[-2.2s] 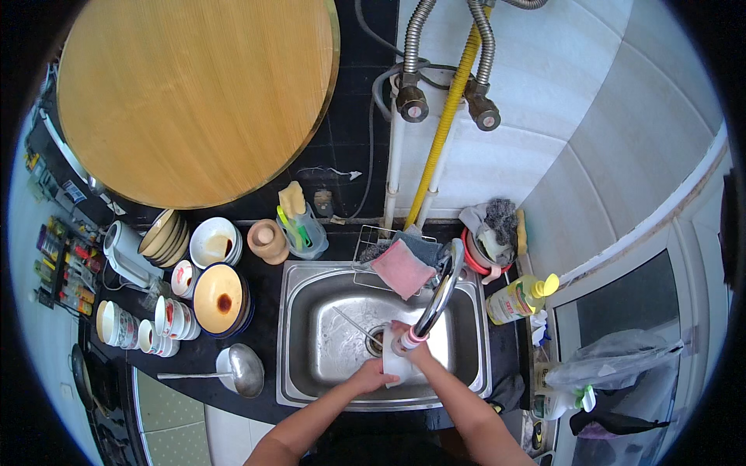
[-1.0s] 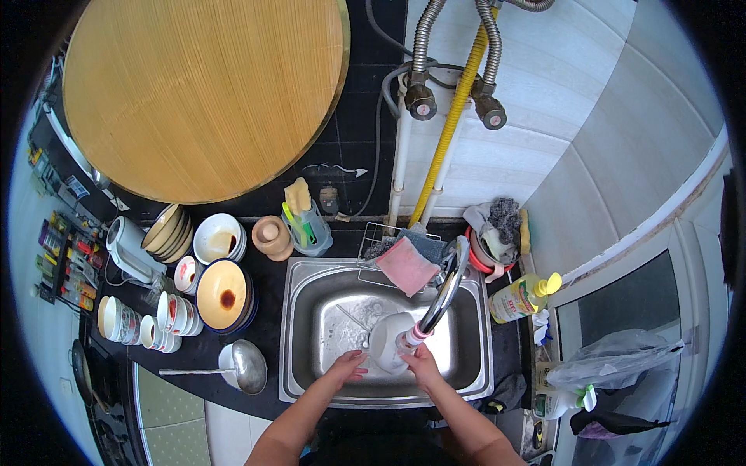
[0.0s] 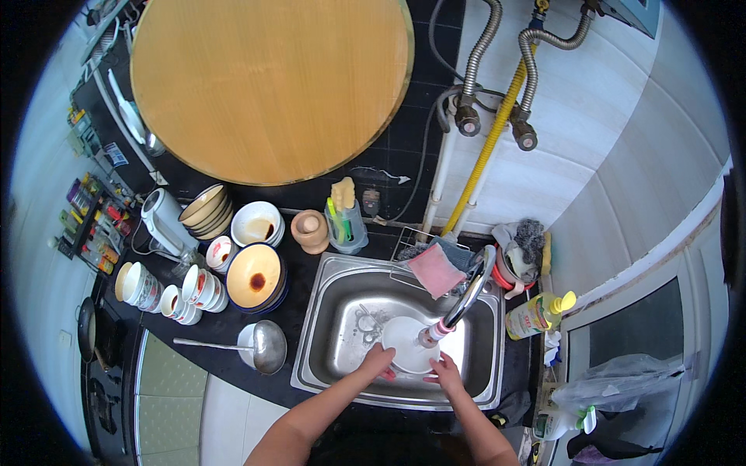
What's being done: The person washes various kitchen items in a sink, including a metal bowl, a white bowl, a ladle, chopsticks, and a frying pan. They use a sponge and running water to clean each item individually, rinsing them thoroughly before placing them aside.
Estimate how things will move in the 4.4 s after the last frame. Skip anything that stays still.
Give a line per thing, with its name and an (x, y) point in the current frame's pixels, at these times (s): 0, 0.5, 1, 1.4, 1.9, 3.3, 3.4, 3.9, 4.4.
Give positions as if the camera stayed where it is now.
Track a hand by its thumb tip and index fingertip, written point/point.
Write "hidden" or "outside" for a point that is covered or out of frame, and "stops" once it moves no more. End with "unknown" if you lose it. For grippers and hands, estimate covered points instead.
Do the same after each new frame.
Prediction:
white bowl: (409, 345) (343, 347) (223, 336) (126, 345) (143, 368) (208, 344) stops
white chopstick: (366, 312) (366, 312) (366, 312) (366, 312) (366, 312) (366, 312) (366, 312) (380, 325) (397, 346)
left hand: (394, 353)/(389, 352) (355, 348)/(357, 318) (241, 335)/(235, 319) (155, 352)/(156, 343) (167, 381)/(166, 377) (206, 359)/(198, 351) (202, 362)/(190, 352) (186, 372)/(165, 351) (342, 367)/(348, 359)
right hand: (430, 360)/(433, 353) (394, 354)/(399, 343) (378, 337)/(382, 324) (295, 307)/(293, 294) (289, 318)/(287, 305) (387, 351)/(390, 347) (392, 357)/(396, 353) (399, 355)/(406, 342) (396, 361)/(394, 359)

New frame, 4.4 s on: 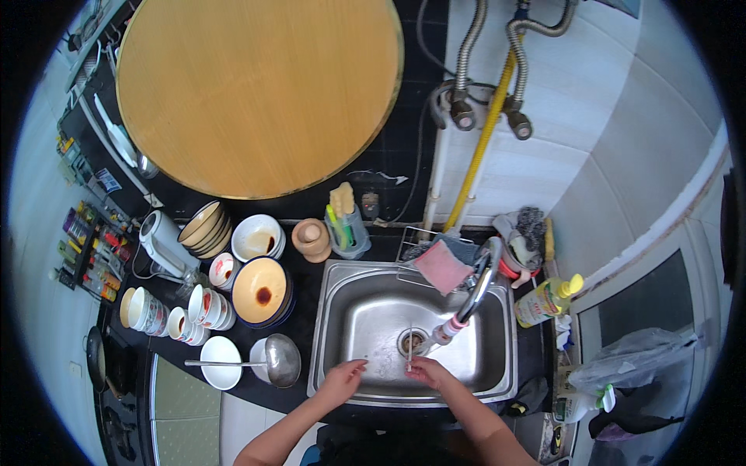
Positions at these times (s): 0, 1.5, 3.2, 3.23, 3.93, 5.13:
white chopstick: (410, 346) (385, 363) (420, 343) (418, 344) (390, 340) (405, 359)
pink sponge cloth: (443, 267) (443, 267) (443, 267) (443, 267) (440, 254) (418, 340)
left hand: (359, 373)/(364, 365) (355, 381)/(359, 387) (394, 354)/(393, 359) (387, 356)/(386, 362) (366, 365)/(371, 371) (398, 377)/(397, 379)
right hand: (410, 361)/(409, 360) (440, 328)/(430, 324) (449, 329)/(445, 324) (452, 327)/(448, 322) (454, 263)/(454, 258) (418, 327)/(429, 315)

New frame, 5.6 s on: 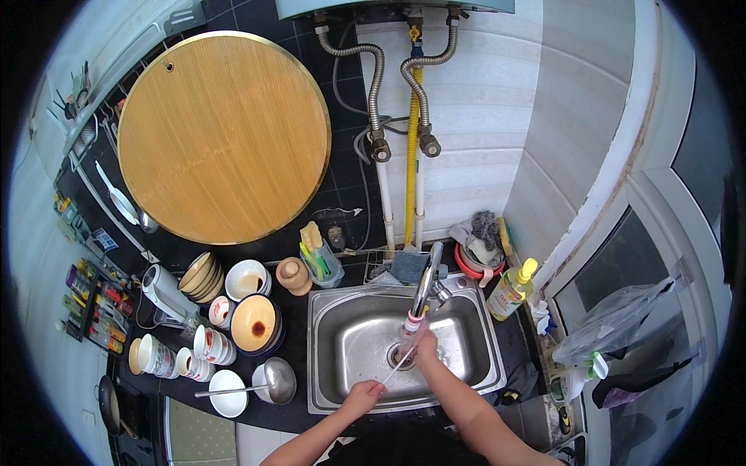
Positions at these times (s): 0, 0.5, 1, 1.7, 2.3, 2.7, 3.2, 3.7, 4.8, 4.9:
white chopstick: (396, 367) (377, 350) (361, 373) (370, 366) (389, 359) (411, 337) (412, 340) (390, 365) (380, 365) (385, 361)
pink sponge cloth: (410, 343) (364, 362) (365, 354) (383, 329) (403, 343) (430, 343) (408, 265) (407, 274) stops
left hand: (382, 384)/(385, 390) (363, 375)/(366, 381) (356, 383)/(357, 384) (359, 388)/(358, 385) (377, 370)/(380, 371) (409, 344)/(408, 347) (399, 355)/(402, 353) (379, 374)/(384, 371) (361, 382)/(365, 380) (372, 377)/(374, 375)
right hand: (425, 323)/(415, 323) (364, 368)/(357, 364) (364, 355)/(360, 350) (388, 331)/(386, 325) (396, 348)/(391, 344) (432, 344)/(429, 337) (410, 273)/(411, 255) (399, 359)/(402, 351) (392, 343)/(386, 346) (395, 342)/(389, 342)

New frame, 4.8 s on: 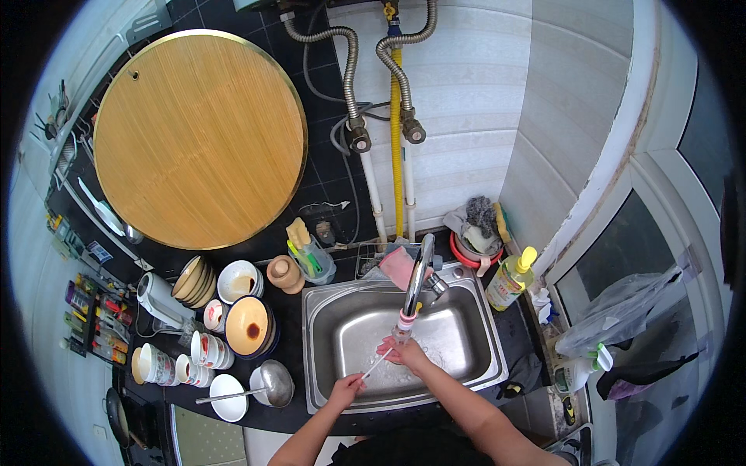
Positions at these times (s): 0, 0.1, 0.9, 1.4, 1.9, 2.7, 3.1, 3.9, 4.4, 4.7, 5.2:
white chopstick: (379, 361) (383, 357) (418, 340) (395, 344) (391, 340) (402, 338) (401, 330) (228, 297) (88, 252) (46, 188) (41, 121)
left hand: (361, 380)/(365, 377) (371, 374)/(374, 371) (404, 353)/(402, 353) (402, 355)/(403, 354) (402, 352)/(402, 350) (400, 333)/(404, 329) (367, 348)/(364, 334) (172, 394)/(166, 385) (124, 355)/(120, 344) (114, 332)/(111, 322) (110, 315)/(108, 304)
right hand: (390, 339)/(384, 342) (393, 338)/(386, 338) (417, 336)/(409, 333) (403, 344)/(396, 347) (405, 351)/(398, 343) (414, 348)/(413, 340) (406, 340)/(406, 338) (233, 300)/(233, 297) (89, 252)/(90, 245) (44, 182)/(44, 175) (40, 126)/(43, 120)

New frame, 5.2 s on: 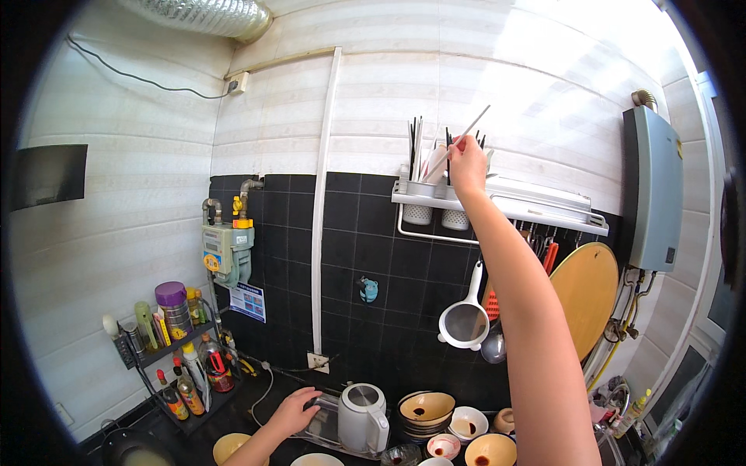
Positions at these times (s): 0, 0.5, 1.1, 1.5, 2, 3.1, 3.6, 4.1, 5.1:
white chopstick: (456, 143) (422, 151) hidden hidden hidden hidden hidden hidden hidden
black wok with wooden handle: (138, 453) (138, 453) (138, 453) (138, 453) (138, 453) (138, 453) outside outside outside
left hand: (319, 409)/(320, 395) (313, 422)/(314, 409) (366, 465)/(371, 453) outside outside outside outside outside outside
right hand: (453, 146)/(456, 146) (416, 179)/(424, 177) (512, 439)/(512, 429) outside outside outside outside unknown

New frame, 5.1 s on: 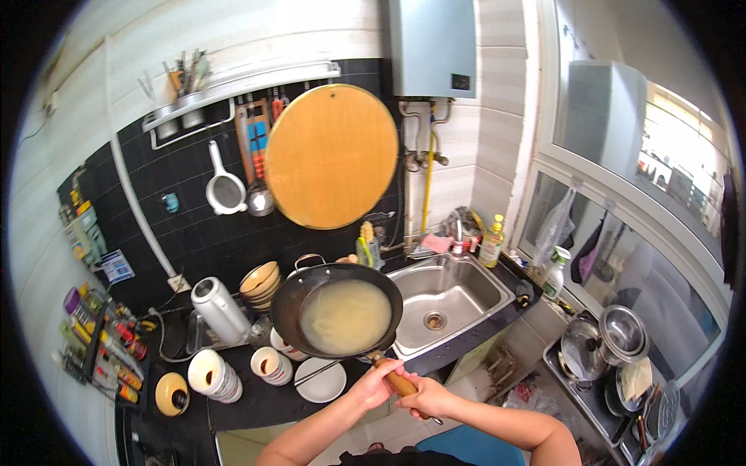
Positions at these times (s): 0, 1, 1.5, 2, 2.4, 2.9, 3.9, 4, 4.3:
black wok with wooden handle: (337, 310) (415, 285) (418, 281) (418, 281) (427, 292) (446, 284) (438, 315) (438, 314) (438, 308)
left hand: (398, 362)/(397, 369) (449, 332)/(449, 338) (446, 326)/(447, 334) (447, 330)/(447, 340) (441, 335)/(442, 342) (443, 311)/(441, 316) (410, 347)/(406, 344) (409, 346)/(406, 344) (415, 342)/(415, 342)
right hand: (397, 404)/(400, 393) (438, 355)/(441, 356) (443, 343)/(443, 346) (444, 346)/(438, 346) (431, 345)/(432, 350) (453, 313)/(441, 328) (482, 304)/(478, 306) (481, 305)/(477, 306) (475, 301)/(472, 303)

